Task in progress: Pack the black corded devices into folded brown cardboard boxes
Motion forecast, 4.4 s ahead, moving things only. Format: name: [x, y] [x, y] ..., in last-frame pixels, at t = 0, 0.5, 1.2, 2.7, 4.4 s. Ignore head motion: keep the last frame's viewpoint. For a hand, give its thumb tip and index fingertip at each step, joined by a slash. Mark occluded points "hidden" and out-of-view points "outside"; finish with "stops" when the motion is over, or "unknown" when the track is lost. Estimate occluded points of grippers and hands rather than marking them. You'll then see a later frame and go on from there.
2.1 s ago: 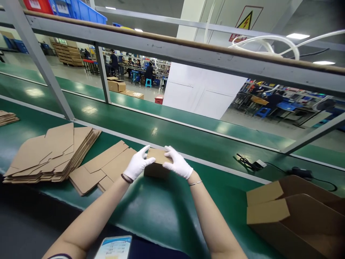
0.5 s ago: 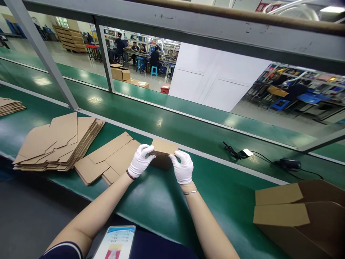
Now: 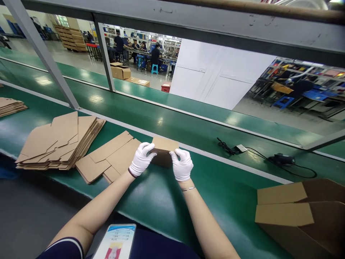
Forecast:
small brown cardboard box: [164, 151] [164, 149] [164, 149] [101, 102] [101, 102]
small brown cardboard box: [109, 157] [109, 157] [109, 157] [140, 155] [188, 175]
left hand: [154, 152]/[154, 145] [154, 153]/[157, 149] [154, 146]/[156, 144] [146, 124]/[141, 123] [187, 203]/[184, 145]
right hand: [173, 152]/[175, 151] [173, 151]/[176, 150] [173, 153]/[173, 151] [164, 142]/[166, 132] [218, 189]/[206, 175]

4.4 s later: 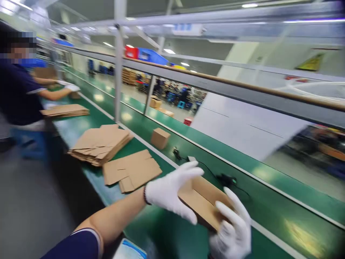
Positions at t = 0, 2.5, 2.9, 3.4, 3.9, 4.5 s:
small brown cardboard box: [205, 201] [188, 182] [188, 182] [187, 178] stops
left hand: [200, 228]/[205, 175] [190, 227]/[191, 219] [194, 232]/[201, 231] [187, 194]/[173, 169] [188, 213]/[198, 217] unknown

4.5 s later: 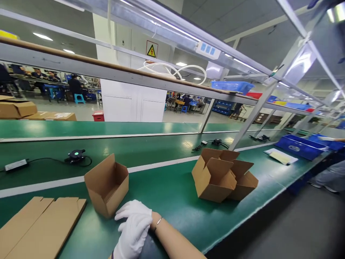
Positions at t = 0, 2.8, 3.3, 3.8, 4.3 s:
black corded device with adapter: [213, 142] [187, 146] [176, 170] [178, 193] [177, 187]
right hand: [119, 227]/[116, 221] [172, 168]/[171, 167] [155, 255]/[149, 256] [173, 164]/[178, 162] [165, 153]/[166, 153]

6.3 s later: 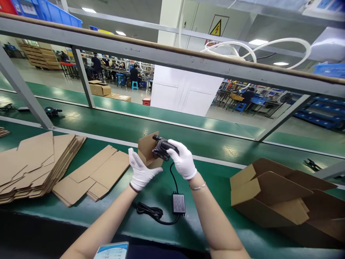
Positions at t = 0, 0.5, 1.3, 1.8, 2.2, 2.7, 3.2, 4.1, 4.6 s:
small brown cardboard box: [149, 153] [156, 155] [160, 160] [160, 160] [160, 160] [157, 160] [152, 158] [148, 157] [148, 156]
black corded device with adapter: [167, 157] [172, 191] [173, 201] [191, 172] [179, 155] [166, 160] [160, 163] [150, 162] [148, 162]
left hand: [162, 168]/[135, 150] [152, 170]/[146, 146] [195, 189]/[197, 170] [198, 161]/[194, 157] [174, 147]/[177, 139] [148, 177]/[158, 165] [152, 172]/[148, 169] [143, 170]/[140, 169] [141, 167]/[137, 169]
right hand: [168, 149]/[167, 141] [145, 156]/[148, 154] [177, 201]/[174, 189] [202, 184]/[195, 172] [182, 157]/[182, 152] [161, 155]/[161, 152] [157, 164]/[157, 160] [150, 158]/[152, 157] [146, 157]/[146, 152]

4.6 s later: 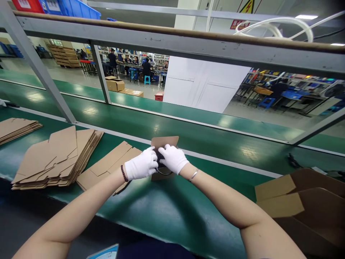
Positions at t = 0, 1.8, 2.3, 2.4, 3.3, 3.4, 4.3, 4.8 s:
small brown cardboard box: [164, 158] [166, 159] [171, 154] [172, 156] [165, 155] [164, 155] [158, 140] [161, 120]
small brown cardboard box: [108, 167] [108, 167] [108, 167] [108, 167] [108, 167] [108, 167] [118, 173] [141, 156]
black corded device with adapter: [163, 163] [161, 161] [170, 159] [170, 159] hidden hidden hidden hidden
left hand: [157, 169]/[153, 170] [163, 155]/[159, 154] [164, 167]/[167, 161] [165, 166]/[165, 158] [158, 162]/[157, 155] [156, 162]/[156, 156] [135, 150]/[123, 143] [139, 126]/[132, 124]
right hand: [162, 158]/[162, 153] [163, 163]/[161, 160] [179, 150]/[177, 142] [179, 152]/[177, 150] [168, 164]/[166, 153] [167, 168]/[164, 154] [167, 141]/[165, 131] unknown

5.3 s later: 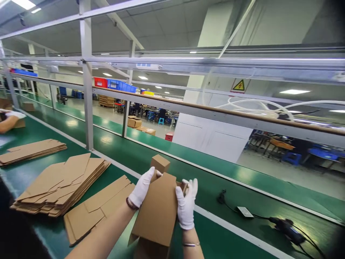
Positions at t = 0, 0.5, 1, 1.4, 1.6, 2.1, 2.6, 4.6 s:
small brown cardboard box: [158, 212] [165, 209] [178, 197] [183, 197] [185, 198] [183, 190] [181, 185] [174, 213]
left hand: [153, 168]/[159, 175] [154, 189]/[152, 186] [167, 194]/[169, 189] [179, 217]/[178, 196] [173, 221]/[180, 197] unknown
right hand: [179, 189]/[184, 178] [182, 206]/[173, 192] [186, 205]/[185, 195] [191, 207]/[188, 201] [192, 208]/[194, 192] [187, 194]/[187, 185] [177, 198]/[177, 188] [153, 233]/[156, 230]

